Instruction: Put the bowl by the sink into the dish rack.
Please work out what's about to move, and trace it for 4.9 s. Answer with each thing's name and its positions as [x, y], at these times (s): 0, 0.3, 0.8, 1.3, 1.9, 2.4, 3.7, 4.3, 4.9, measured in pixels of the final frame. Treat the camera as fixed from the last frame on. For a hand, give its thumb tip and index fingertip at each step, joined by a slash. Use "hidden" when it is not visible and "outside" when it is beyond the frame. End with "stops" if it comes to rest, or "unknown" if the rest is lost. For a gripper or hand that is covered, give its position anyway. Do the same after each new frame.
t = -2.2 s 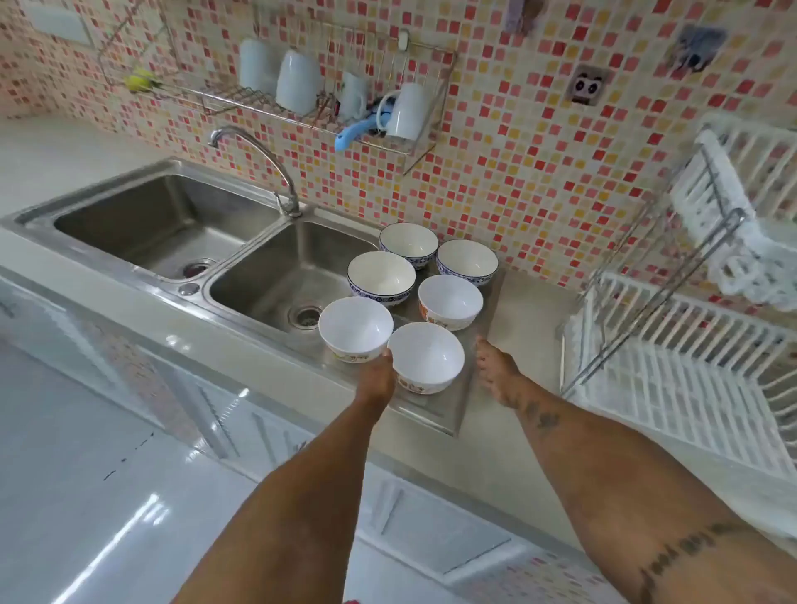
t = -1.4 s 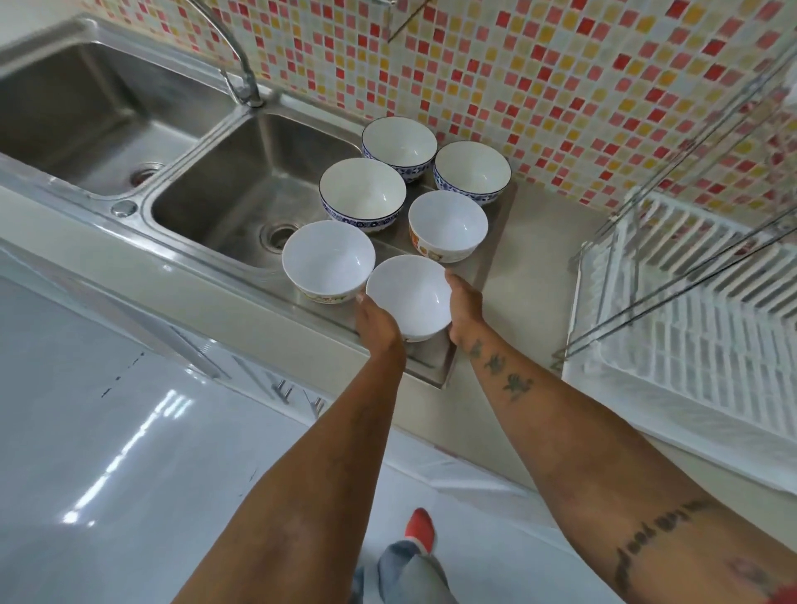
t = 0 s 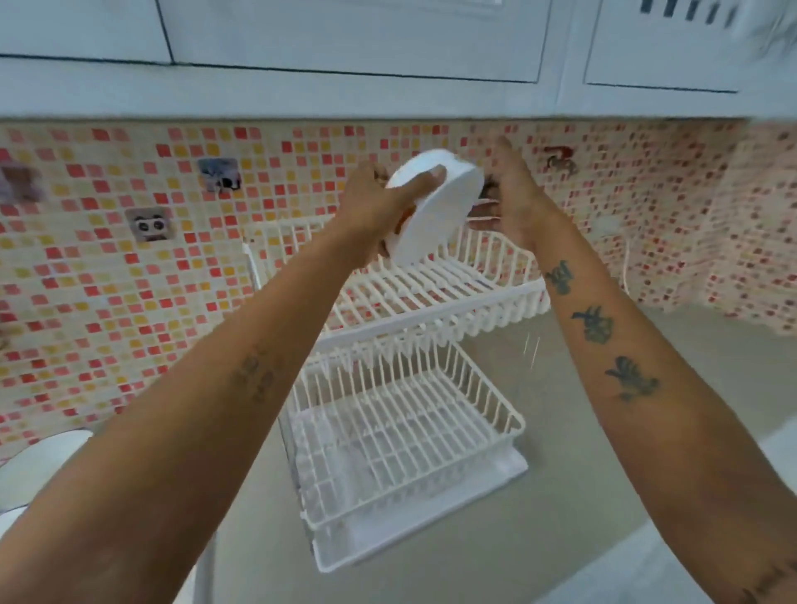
white bowl with bear print: [435, 205] [480, 255] [476, 275] [446, 287] stops
white bowl with cartoon print: outside outside outside outside outside outside outside [345, 174] [453, 197]
left hand: [442, 166]/[404, 183] [494, 272]/[463, 234] [472, 296]/[461, 265] [264, 200]/[244, 204] outside outside outside [303, 205]/[309, 175] [444, 153]/[439, 177]
right hand: [494, 133]/[458, 182] [460, 225]/[477, 241] [476, 252]/[476, 261] [314, 156]/[300, 181] outside outside [49, 426]/[15, 404] [406, 171]/[386, 125] [488, 176]/[480, 156]

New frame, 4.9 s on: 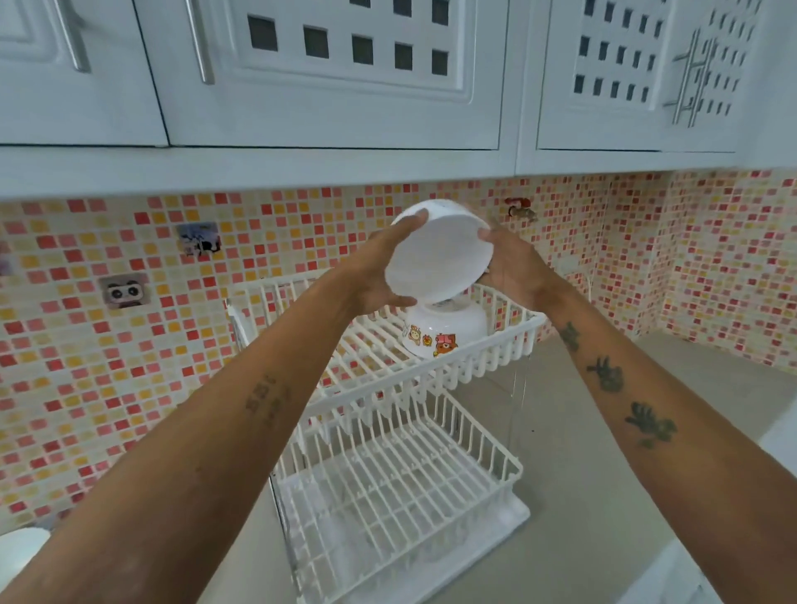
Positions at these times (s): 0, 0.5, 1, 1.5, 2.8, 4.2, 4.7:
white bowl with cartoon print: [438, 252] [451, 275] [458, 313] [453, 318] hidden [441, 327] [441, 327]
white bowl with green floral print: outside outside outside outside outside [76, 488] [250, 261]
left hand: [429, 215]/[422, 234] [470, 299]/[428, 249] [465, 347]/[431, 294] [453, 349]/[427, 303] outside [47, 538]/[31, 505] [179, 249]/[242, 254]
right hand: [469, 232]/[458, 214] [455, 241]/[448, 245] [453, 292]/[446, 280] [446, 299]/[439, 286] [80, 551]/[104, 535] [136, 469]/[130, 428] [319, 266]/[319, 211]

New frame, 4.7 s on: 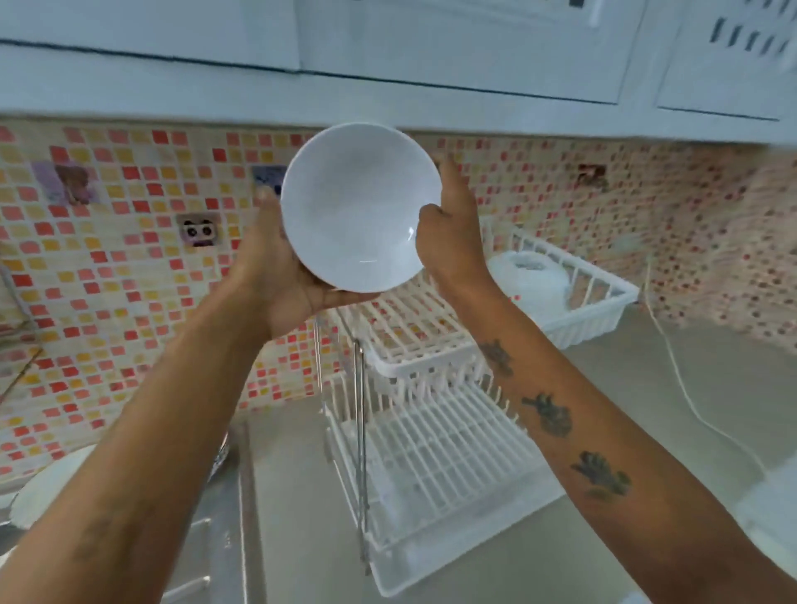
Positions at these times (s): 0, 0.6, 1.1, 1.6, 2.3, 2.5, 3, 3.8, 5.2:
white bowl with green floral print: [361, 208] [539, 197] [523, 252] [524, 274] [514, 275] [521, 272] stops
bowl with blue lace border: [24, 592] [24, 592] [24, 592] [24, 592] [24, 592] [24, 592] [24, 592] [24, 592] [105, 427]
left hand: [297, 189]/[350, 200] [553, 190]/[510, 179] [542, 284]/[505, 232] [548, 301]/[513, 252] [545, 288]/[504, 244] [517, 233]/[473, 216] [73, 294]/[84, 317] outside [19, 500]/[54, 415]
right hand: [428, 219]/[427, 161] [612, 168]/[572, 195] [548, 222]/[546, 240] [551, 246]/[552, 253] [546, 246]/[546, 254] [530, 218]/[539, 212] [158, 258]/[145, 252] [56, 564]/[85, 544] [172, 412]/[148, 387]

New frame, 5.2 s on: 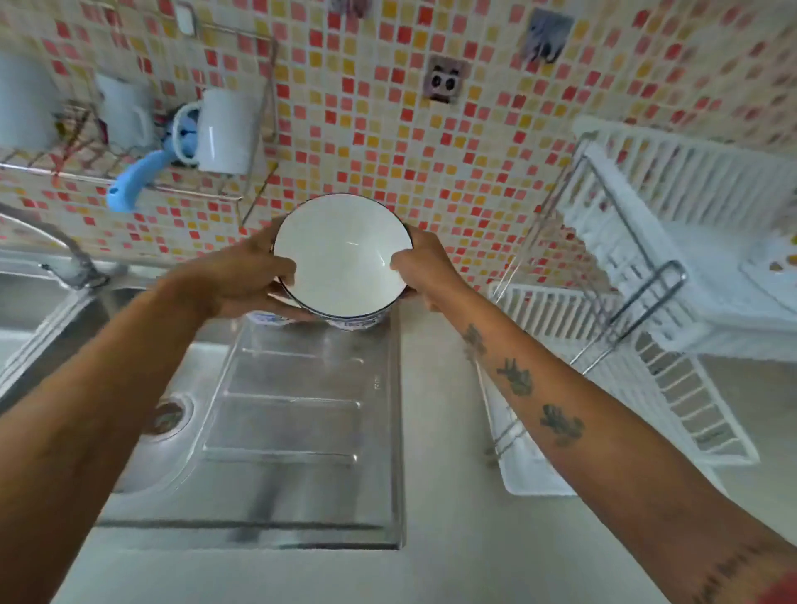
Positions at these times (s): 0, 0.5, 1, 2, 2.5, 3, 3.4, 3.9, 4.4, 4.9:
bowl with blue lace border: [342, 257] [746, 109] outside [706, 266] [694, 281] stops
blue floral bowl: [355, 321] [355, 321] [355, 321] [355, 321] [355, 321] [355, 321] [355, 321] [355, 321] [344, 282] [375, 230]
right hand: [400, 265]/[380, 234] outside outside [730, 231]/[708, 237] outside [497, 93]/[473, 94] [366, 253]/[371, 262] [375, 295]/[380, 300] [372, 315]/[373, 304] [412, 275]/[415, 252]

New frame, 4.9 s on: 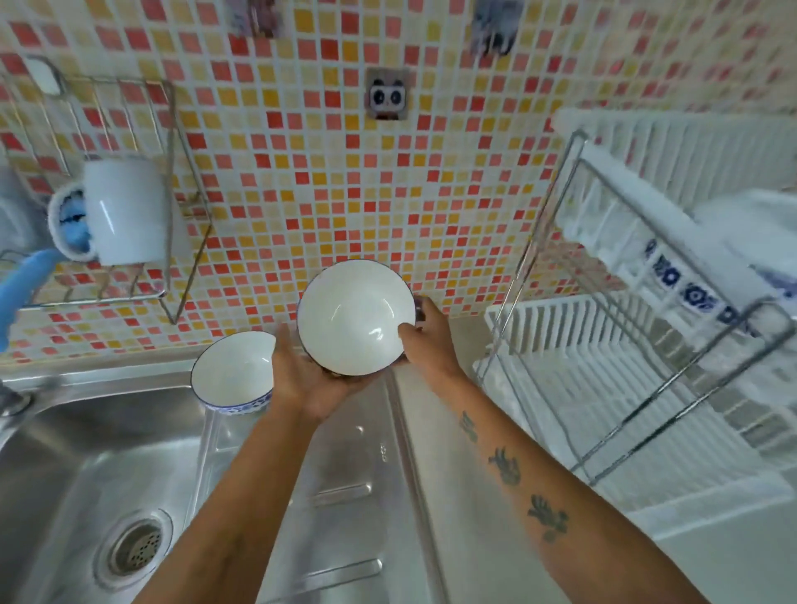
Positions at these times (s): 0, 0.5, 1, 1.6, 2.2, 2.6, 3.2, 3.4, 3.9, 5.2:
blue floral bowl: [356, 318] hidden hidden outside outside outside outside stops
left hand: [298, 312]/[344, 309] [480, 37]/[616, 144] outside outside outside/[785, 173] outside/[775, 177] outside/[763, 50] [598, 177]/[507, 159] [170, 413]/[163, 425] [223, 412]/[215, 383]
right hand: [404, 328]/[401, 298] [744, 163]/outside outside outside outside outside/[786, 221] outside [729, 168]/[706, 121] [283, 369]/[279, 345] [278, 392]/[277, 362]

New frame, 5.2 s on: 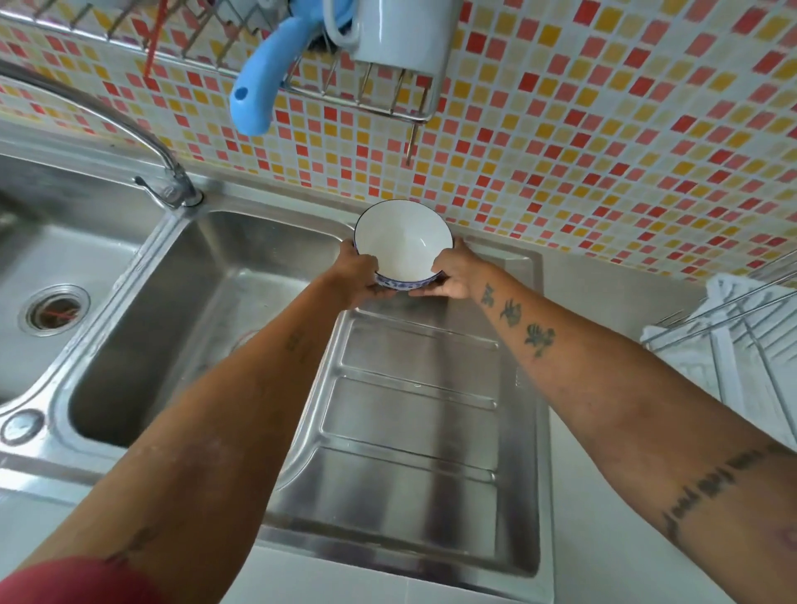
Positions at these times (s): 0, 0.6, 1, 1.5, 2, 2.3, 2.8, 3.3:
blue floral bowl: [402, 244] [679, 204] hidden hidden hidden outside outside outside
left hand: [376, 277]/[368, 244] [620, 132]/[618, 201] unknown
right hand: [430, 276]/[431, 244] [763, 271]/[795, 174] unknown

